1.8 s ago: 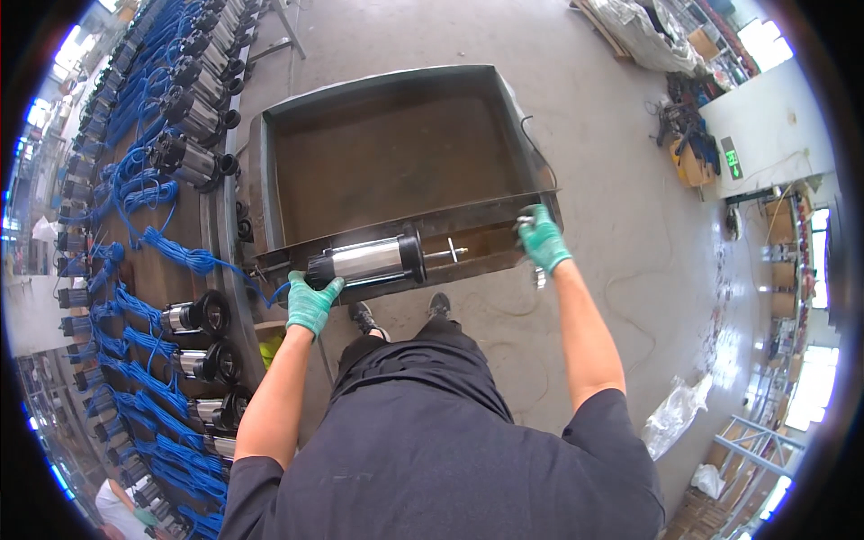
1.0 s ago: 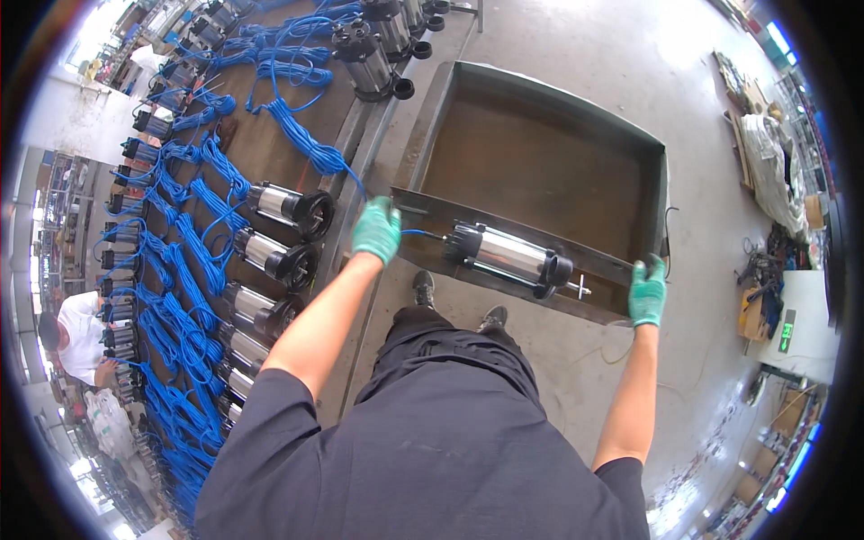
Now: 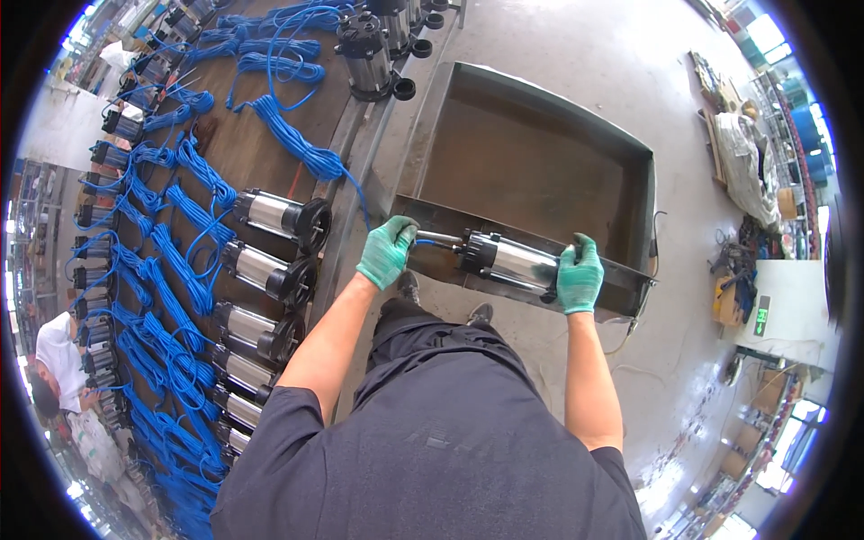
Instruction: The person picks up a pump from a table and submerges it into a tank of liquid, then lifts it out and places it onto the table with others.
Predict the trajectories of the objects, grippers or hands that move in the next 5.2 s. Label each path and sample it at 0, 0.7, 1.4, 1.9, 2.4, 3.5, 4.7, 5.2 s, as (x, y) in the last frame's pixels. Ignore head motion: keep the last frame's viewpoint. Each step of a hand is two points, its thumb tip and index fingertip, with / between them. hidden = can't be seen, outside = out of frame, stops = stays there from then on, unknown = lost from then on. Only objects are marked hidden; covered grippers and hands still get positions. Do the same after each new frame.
left hand: (415, 226)/(417, 227) (423, 230)/(428, 231) (430, 249)/(436, 232) (427, 243)/(432, 223) (431, 227)/(437, 223) (426, 237)/(429, 213) (417, 240)/(414, 232) (418, 244)/(404, 230)
right hand: (572, 246)/(577, 236) (574, 248)/(577, 239) (573, 248)/(574, 241) (572, 247)/(571, 244) stops

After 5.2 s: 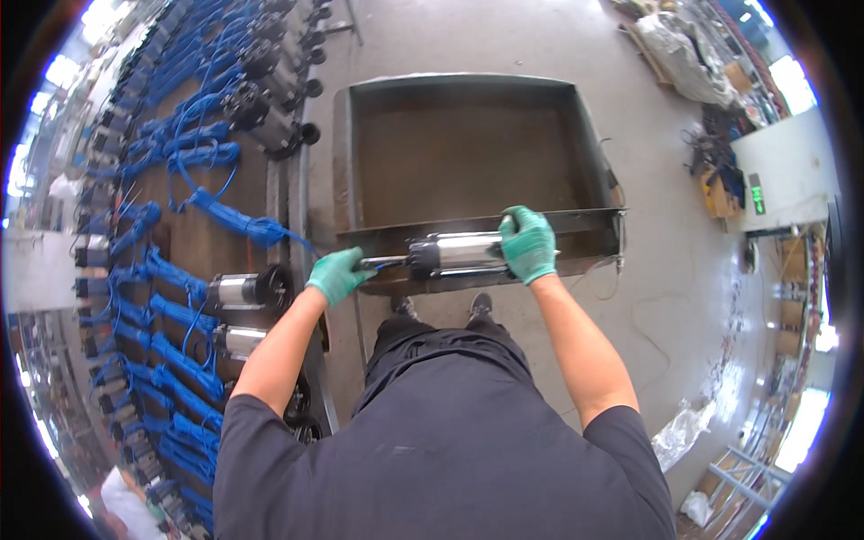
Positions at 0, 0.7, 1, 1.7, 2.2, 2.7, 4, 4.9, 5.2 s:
metal T-handle tube: (382, 261) (372, 264) (368, 262) (376, 264) (381, 266) (384, 269) (388, 263) (371, 269) (400, 184)
metal air nozzle with hose: (621, 239) (621, 239) (616, 241) (416, 292) (349, 294) (344, 292) (618, 249) (610, 230) (610, 230)
left hand: (373, 273)/(356, 265) (359, 270)/(360, 246) (346, 281)/(324, 253) (377, 254)/(382, 242) (331, 251)/(344, 261) (346, 251)/(354, 263) (467, 260)/(472, 258) (363, 288)/(353, 281) (346, 279)/(326, 282)
right hand: (508, 217)/(508, 215) (501, 218)/(502, 215) (610, 251)/(619, 257) (448, 304)/(442, 279) (495, 234)/(495, 227) (496, 233)/(496, 226) (616, 281)/(622, 274) (533, 246)/(533, 222) (530, 234)/(523, 231)

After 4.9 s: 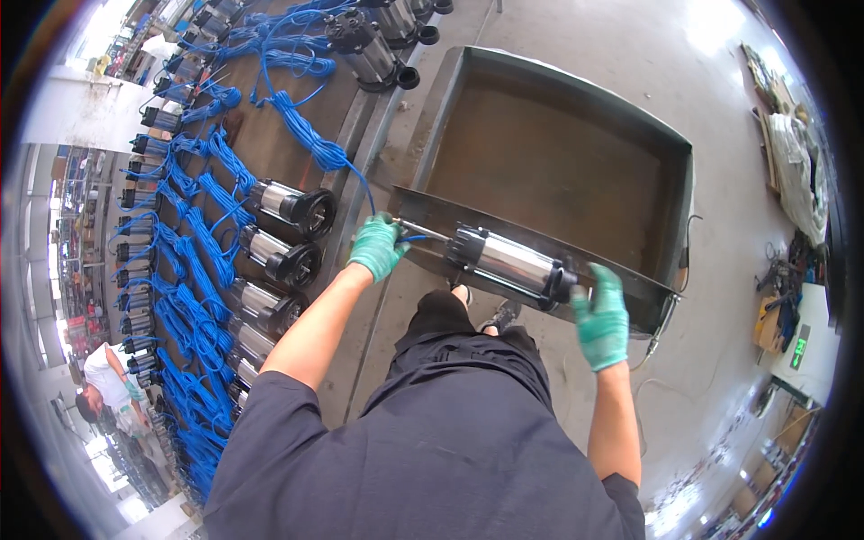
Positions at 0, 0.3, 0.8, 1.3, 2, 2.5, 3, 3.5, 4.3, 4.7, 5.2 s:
steel and black submersible pump: (512, 263) (523, 263) (584, 199) (548, 189) stops
metal T-handle tube: (421, 229) (485, 161) stops
left hand: (405, 244)/(400, 232) (391, 230)/(371, 223) (475, 197)/(470, 194) (478, 187)/(468, 193) (474, 183)/(463, 189) (465, 182)/(453, 187) (465, 180)/(451, 186) unknown
right hand: (582, 288)/(594, 265) (585, 275)/(580, 268) (622, 207)/(625, 198) (580, 194)/(583, 181) (660, 252)/(662, 251) (658, 240)/(657, 252) stops

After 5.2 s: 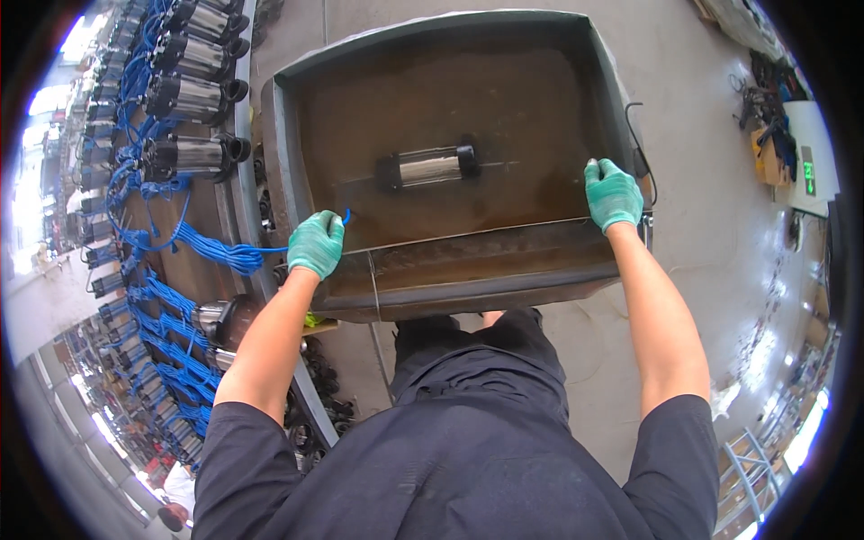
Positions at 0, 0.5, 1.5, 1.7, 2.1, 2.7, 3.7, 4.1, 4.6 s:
steel and black submersible pump: (428, 166) (430, 162) (438, 170) (440, 173) (440, 178) (439, 179) (360, 229) (376, 296) (418, 277)
metal T-handle plug: (498, 163) (498, 163) (498, 163) (498, 163) (498, 163) (498, 163) (446, 214) (491, 260) (512, 259)
left hand: (338, 217)/(335, 218) (411, 166)/(404, 158) (439, 170)/(426, 164) (433, 177)/(426, 178) (435, 184)/(426, 186) (436, 183)/(424, 187) (370, 237)/(350, 262) (455, 295)/(431, 300) (390, 304)/(365, 279)
right hand: (594, 160)/(599, 173) (590, 159)/(593, 173) (588, 159)/(587, 170) (589, 159)/(588, 170) (590, 160)/(590, 173) (590, 160)/(590, 173) (485, 223)/(490, 215) (501, 266)/(493, 272) (516, 267)/(513, 268)

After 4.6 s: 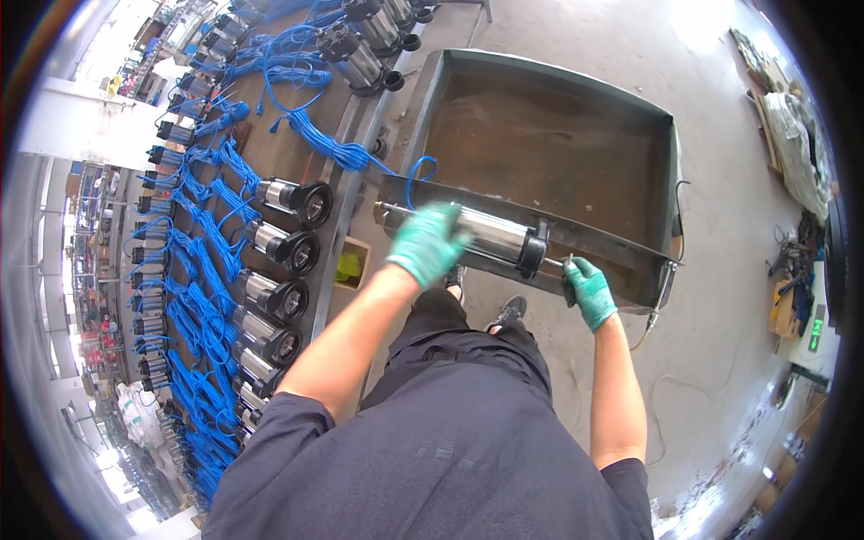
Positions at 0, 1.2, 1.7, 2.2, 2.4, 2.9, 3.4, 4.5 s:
metal T-handle tube: (394, 209) (405, 214) (403, 213) (408, 217) (407, 216) (407, 215) (379, 198) hidden
metal T-handle plug: (559, 265) (582, 274) (579, 273) (581, 275) (583, 277) (584, 280) (588, 277) hidden
left hand: (469, 236)/(458, 209) (407, 207)/(408, 209) (406, 214)/(407, 214) (409, 207)/(409, 213) (403, 204)/(405, 218) (398, 199)/(394, 219) (367, 191)/(367, 206) (407, 186)/(408, 205)
right hand: (566, 262)/(561, 266) (580, 264)/(572, 272) (575, 271)/(572, 249) (569, 270)/(567, 259) (577, 262)/(572, 259) (572, 284)/(564, 275) (581, 276)/(578, 269) (601, 257)/(609, 259)

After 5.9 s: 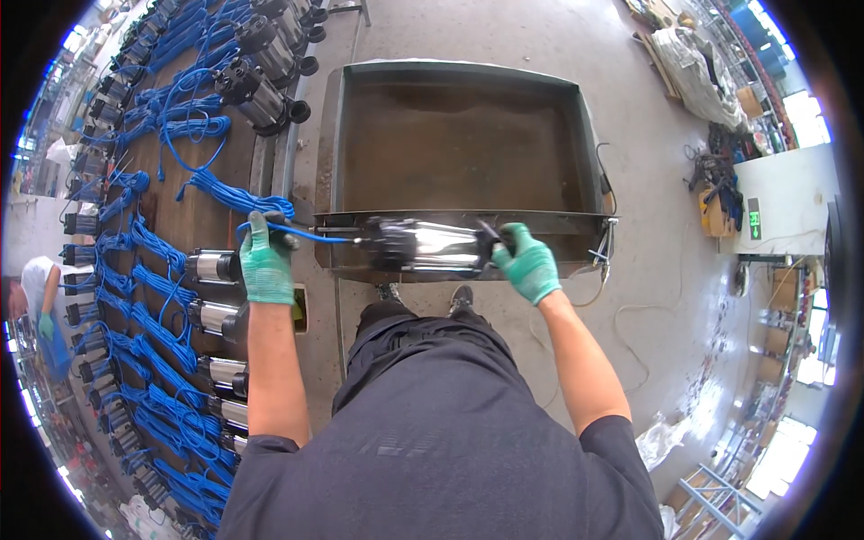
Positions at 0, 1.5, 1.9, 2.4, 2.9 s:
steel and black submersible pump: (435, 247) (467, 243) (429, 246) (232, 216) (215, 218)
coiled blue power cable: (240, 198) (249, 201) (238, 200) (92, 296) (110, 245)
left hand: (254, 211)/(277, 214) (279, 201)/(279, 213) (242, 201)/(253, 198) (87, 310)/(88, 267) (139, 230)/(131, 235)
right hand: (496, 243)/(506, 229) (520, 251)/(512, 235) (511, 263)/(497, 231) (289, 200)/(286, 185) (240, 205)/(260, 192)

